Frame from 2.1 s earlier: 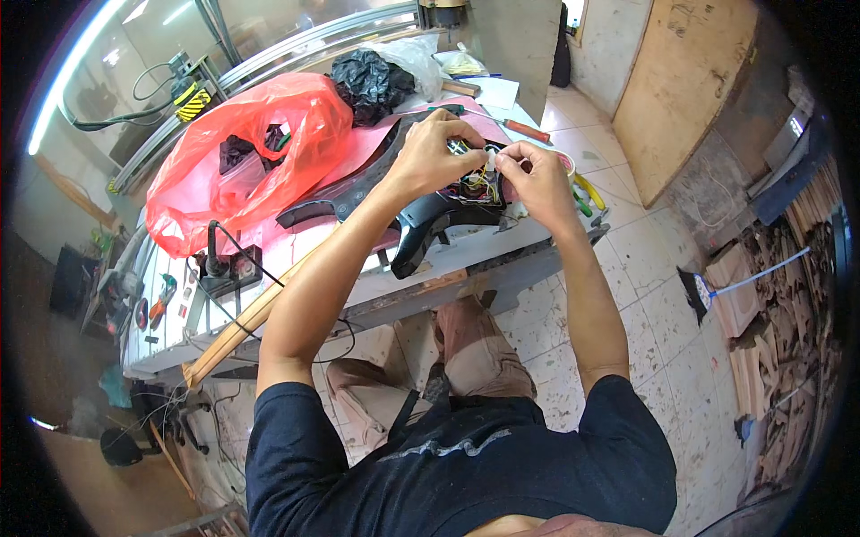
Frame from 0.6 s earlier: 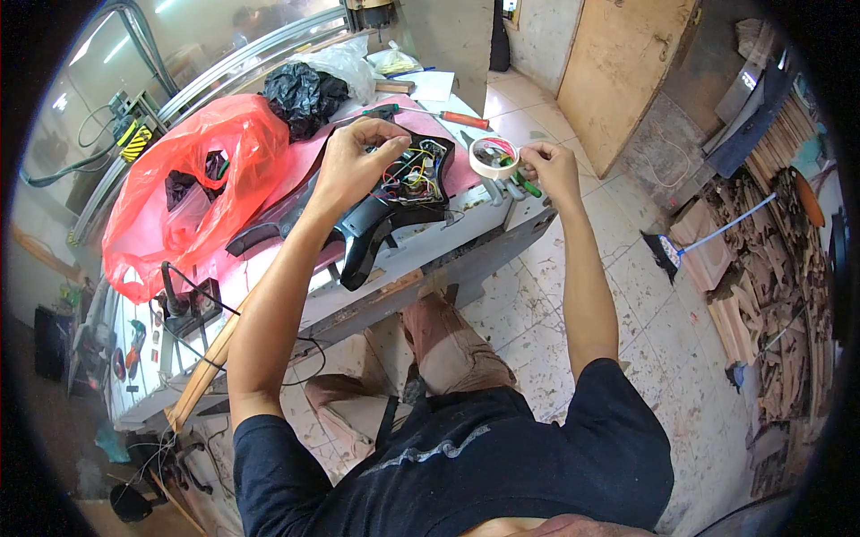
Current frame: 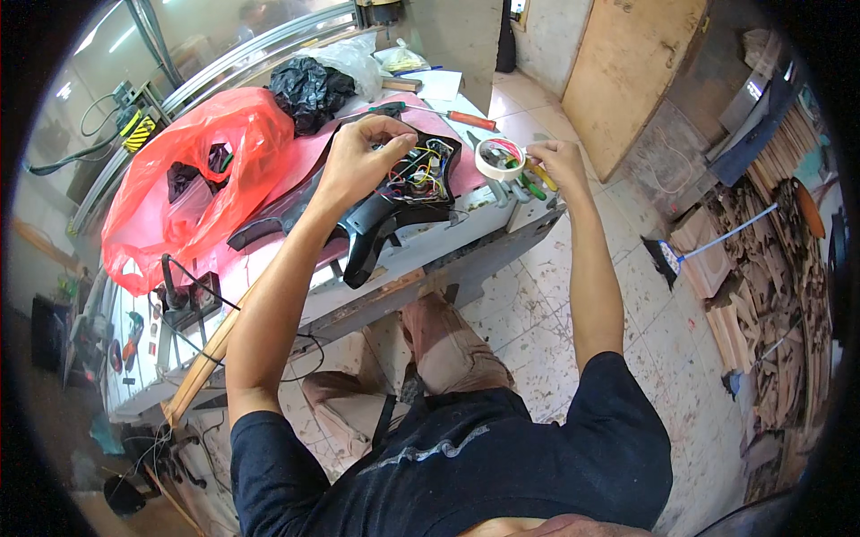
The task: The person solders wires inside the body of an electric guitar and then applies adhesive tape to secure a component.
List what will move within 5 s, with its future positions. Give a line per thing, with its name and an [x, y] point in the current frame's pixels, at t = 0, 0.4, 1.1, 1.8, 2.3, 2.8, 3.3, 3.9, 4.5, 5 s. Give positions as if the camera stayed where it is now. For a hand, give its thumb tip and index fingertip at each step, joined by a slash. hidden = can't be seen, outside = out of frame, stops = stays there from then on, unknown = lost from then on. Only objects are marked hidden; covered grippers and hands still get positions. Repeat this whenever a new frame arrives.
left hand: [411, 141]/[409, 140] [408, 142]/[407, 139] [397, 174]/[411, 165] [395, 180]/[407, 173] [393, 188]/[414, 170] [428, 220]/[419, 175] [426, 226]/[420, 175] [421, 215]/[414, 180] [404, 195]/[409, 176] [400, 189]/[405, 171]
right hand: [529, 148]/[529, 156] [525, 151]/[527, 156] [480, 143]/[482, 138] [427, 165]/[428, 162] [425, 165]/[426, 159] [426, 165]/[428, 160] [427, 165]/[427, 162] [424, 166]/[427, 164] [423, 167]/[423, 162] [419, 172]/[421, 166]

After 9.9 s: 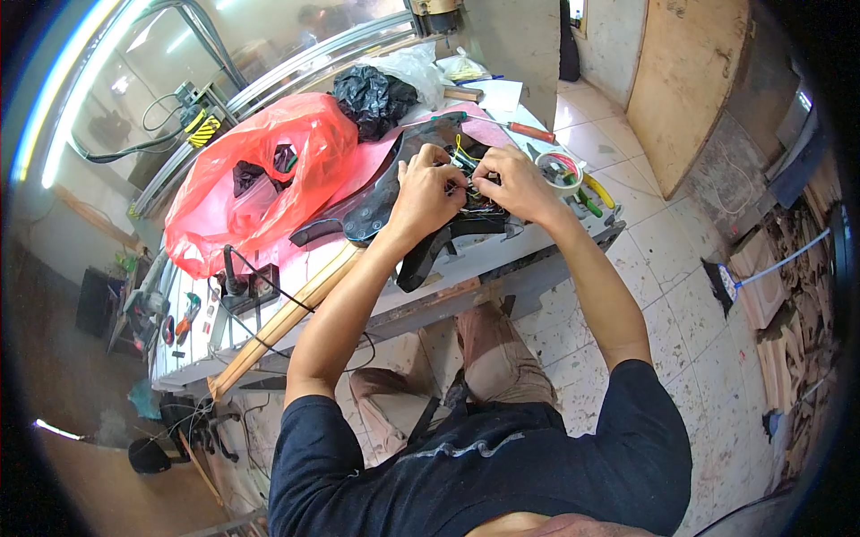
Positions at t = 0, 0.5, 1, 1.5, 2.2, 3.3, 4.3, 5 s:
right hand: [479, 183]/[482, 180] [478, 181]/[482, 177] [477, 178]/[481, 174] [479, 176]/[479, 173] [480, 176]/[483, 175] [482, 176]/[485, 171] [481, 176]/[485, 171] [498, 168]/[499, 163]

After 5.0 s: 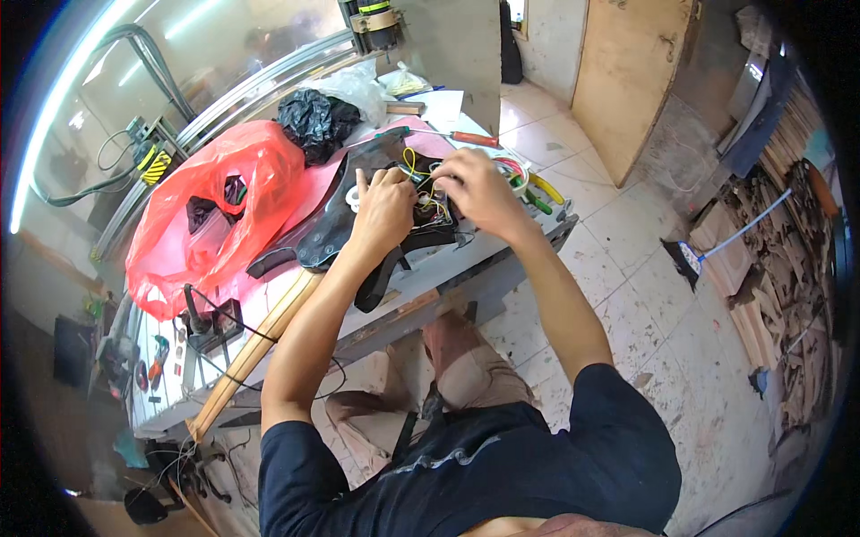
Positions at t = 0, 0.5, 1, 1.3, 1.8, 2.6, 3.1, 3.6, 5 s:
right hand: [448, 178]/[448, 173] [536, 158]/[541, 164] [537, 152]/[542, 156] [533, 151]/[539, 154] unknown

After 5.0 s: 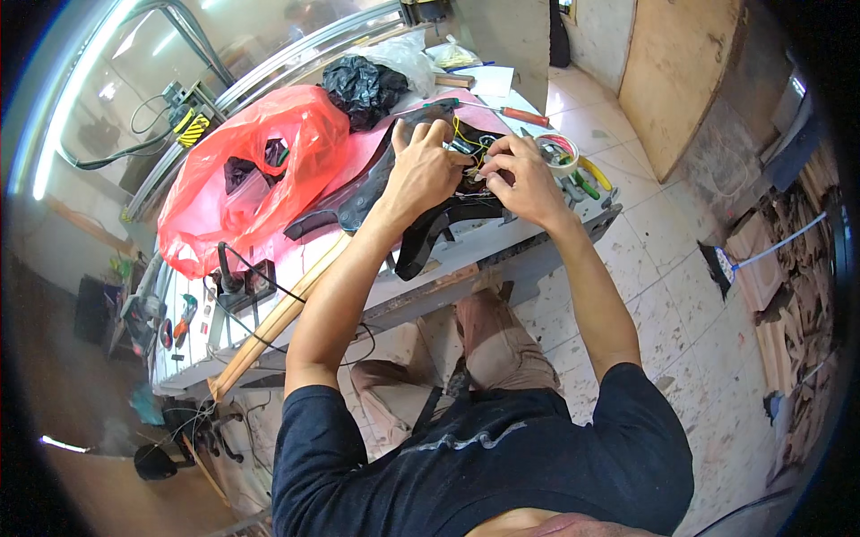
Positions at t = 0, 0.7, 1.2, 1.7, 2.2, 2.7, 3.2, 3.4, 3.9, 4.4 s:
small piece of masking tape: [480, 177] hidden hidden hidden [464, 169] [468, 166] stops
left hand: [456, 171]/[467, 164] [457, 184]/[463, 172] [469, 172]/[463, 167] [458, 162]/[453, 158] [464, 163]/[458, 158] [467, 155]/[459, 152] stops
right hand: [493, 178]/[490, 174] [491, 191]/[478, 178] [487, 207]/[487, 180] [480, 199]/[479, 168] [473, 178]/[473, 172] [471, 173]/[476, 165] stops

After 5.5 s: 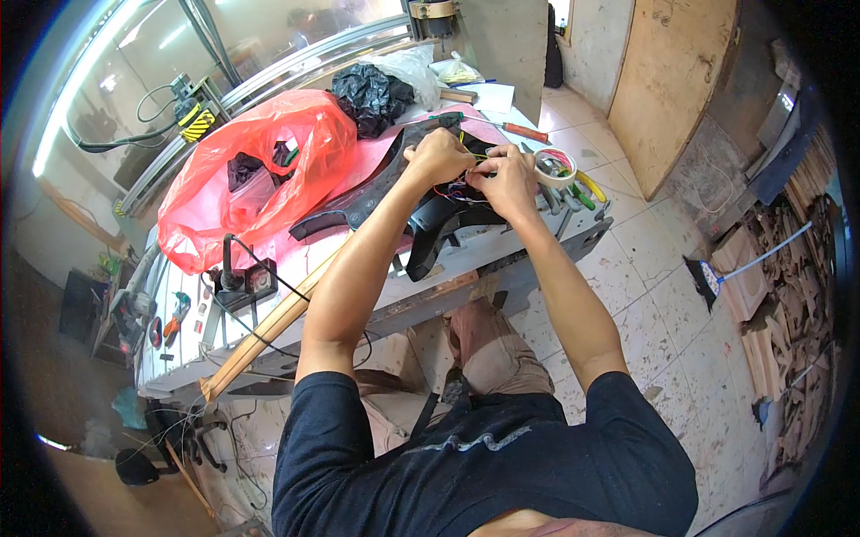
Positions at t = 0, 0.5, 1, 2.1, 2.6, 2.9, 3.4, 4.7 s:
left hand: [469, 167]/[466, 163] [464, 176]/[466, 171] [463, 182]/[463, 177] [459, 182]/[461, 175] [462, 179]/[464, 174] stops

